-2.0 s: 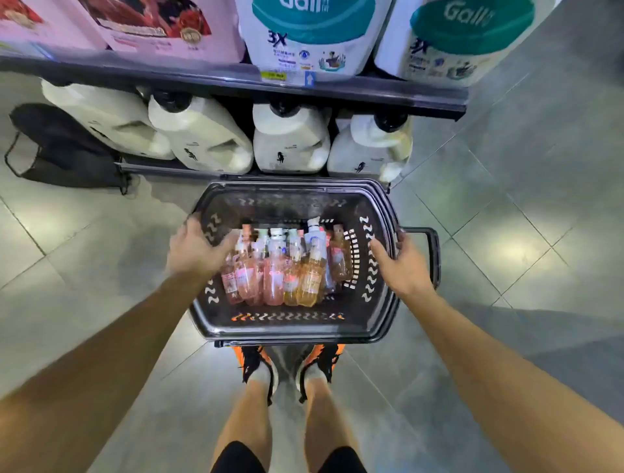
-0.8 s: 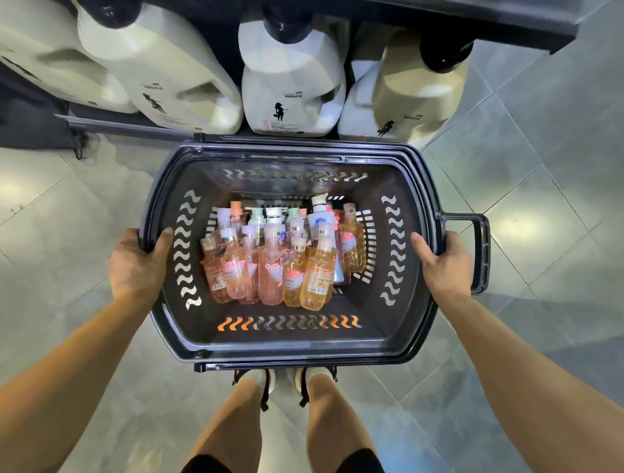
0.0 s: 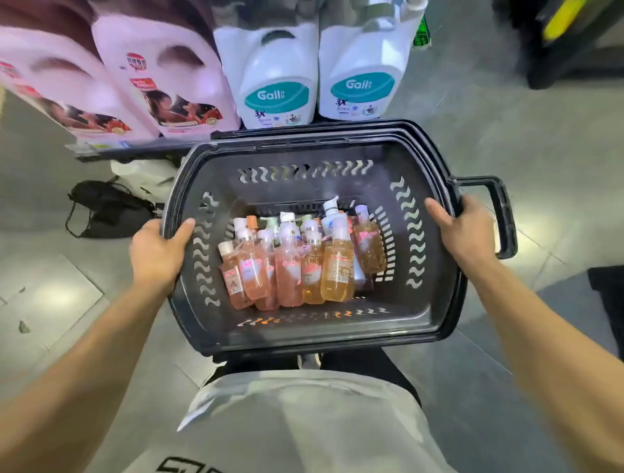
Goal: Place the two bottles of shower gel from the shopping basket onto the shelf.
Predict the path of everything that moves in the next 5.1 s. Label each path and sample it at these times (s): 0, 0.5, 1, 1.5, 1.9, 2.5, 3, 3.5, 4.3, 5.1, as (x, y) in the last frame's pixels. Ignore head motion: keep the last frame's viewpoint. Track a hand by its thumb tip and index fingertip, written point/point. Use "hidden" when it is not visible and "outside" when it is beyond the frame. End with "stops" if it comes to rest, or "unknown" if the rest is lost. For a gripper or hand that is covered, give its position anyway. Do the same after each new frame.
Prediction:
black shopping basket: (312, 242) (351, 289) (598, 233) outside outside outside outside outside outside outside
left hand: (187, 217)/(178, 235) (113, 146)/(114, 185) outside/(313, 19) outside outside outside outside outside outside outside
right hand: (427, 198)/(440, 207) (618, 182)/(598, 202) outside outside outside outside outside outside outside outside

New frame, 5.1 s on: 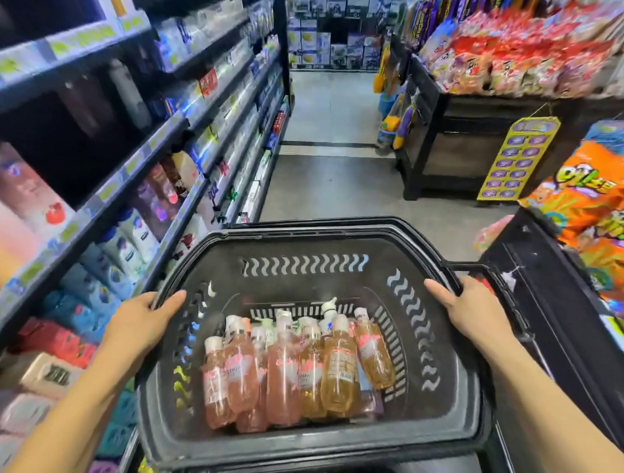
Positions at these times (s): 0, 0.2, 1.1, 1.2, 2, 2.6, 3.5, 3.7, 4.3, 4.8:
black shopping basket: (312, 345) (317, 272) (329, 137) (328, 134) (299, 139) (284, 174) (273, 195) stops
pink shower gel bottle: (240, 368) (240, 368) (240, 368) (240, 368) (240, 368) (240, 368) (240, 368) (240, 368) (240, 368) (276, 229)
amber shower gel bottle: (339, 368) (339, 368) (339, 368) (339, 368) (339, 368) (339, 368) (339, 368) (339, 368) (339, 368) (282, 208)
left hand: (188, 285)/(177, 311) (218, 231)/(211, 251) (271, 129)/(267, 142) (271, 128)/(267, 142) (267, 156)/(267, 163) (266, 194)/(269, 200) (259, 216)/(260, 227) (260, 219)/(261, 228) (270, 203)/(269, 223) (279, 221)/(275, 236)
right hand: (421, 273)/(438, 286) (405, 221)/(418, 233) (371, 113)/(380, 122) (363, 109)/(371, 116) (306, 117)/(313, 122) (285, 156)/(288, 157) (272, 176)/(276, 176) (273, 177)/(276, 177) (272, 185)/(270, 182) (281, 211)/(283, 207)

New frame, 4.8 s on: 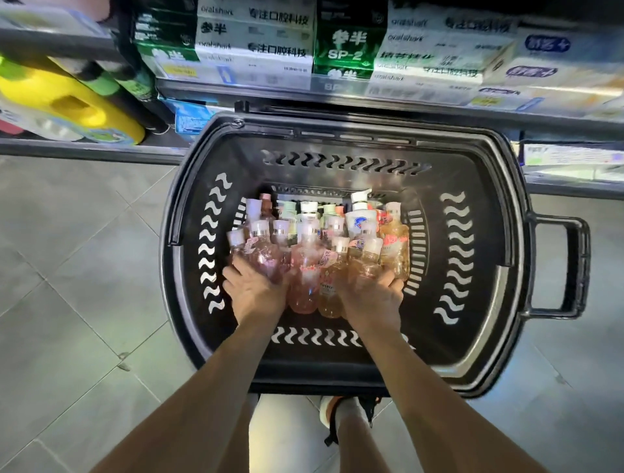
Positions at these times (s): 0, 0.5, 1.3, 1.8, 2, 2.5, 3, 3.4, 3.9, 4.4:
left hand: (293, 267)/(234, 256) (295, 272)/(264, 246) unknown

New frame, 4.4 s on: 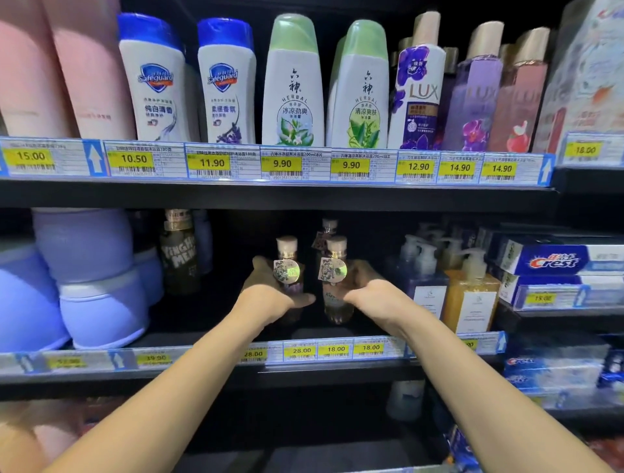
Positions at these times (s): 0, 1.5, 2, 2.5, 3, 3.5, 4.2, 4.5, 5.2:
pink shower gel bottle: (287, 279) (295, 263) stops
amber shower gel bottle: (337, 280) (333, 266) stops
left hand: (314, 297)/(272, 268) (298, 293)/(273, 281) (314, 341)/(280, 314) outside/(438, 457) outside outside outside outside outside
right hand: (341, 298)/(345, 298) (327, 292)/(344, 298) (340, 350)/(368, 319) outside outside outside outside outside outside

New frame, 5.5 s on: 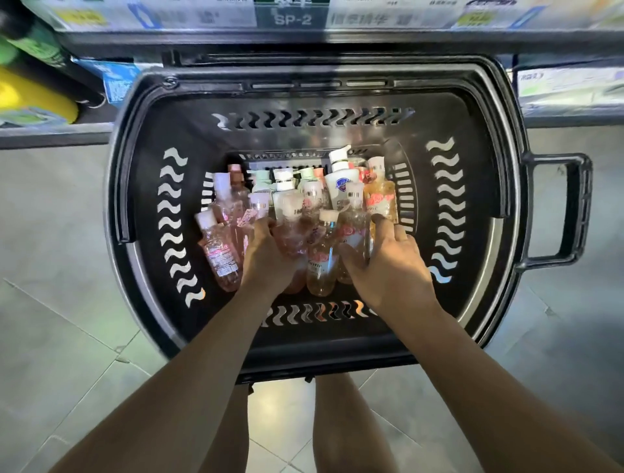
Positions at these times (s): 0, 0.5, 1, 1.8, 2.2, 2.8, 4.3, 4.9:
pink shower gel bottle: (220, 254) (220, 254) (216, 241) (229, 228) hidden hidden hidden hidden
amber shower gel bottle: (323, 257) (323, 257) (318, 252) (324, 232) hidden hidden hidden hidden
left hand: (307, 263)/(275, 223) (266, 244)/(230, 212) (243, 243)/(187, 222) (262, 228)/(240, 193) unknown
right hand: (341, 246)/(377, 218) (310, 260)/(343, 224) (297, 256)/(335, 230) (288, 257)/(322, 206) unknown

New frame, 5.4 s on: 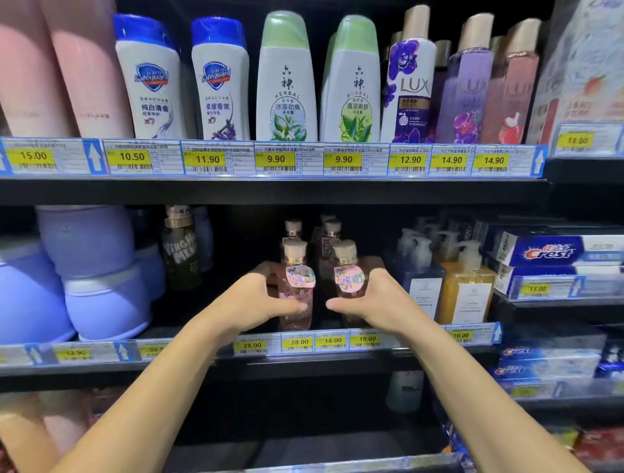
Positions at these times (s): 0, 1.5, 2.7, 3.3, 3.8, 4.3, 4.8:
amber shower gel bottle: (348, 284) (337, 274) hidden hidden hidden hidden hidden
left hand: (309, 309)/(298, 281) (298, 303)/(270, 296) outside outside outside outside outside
right hand: (331, 301)/(361, 298) (331, 292)/(353, 298) outside outside outside outside outside

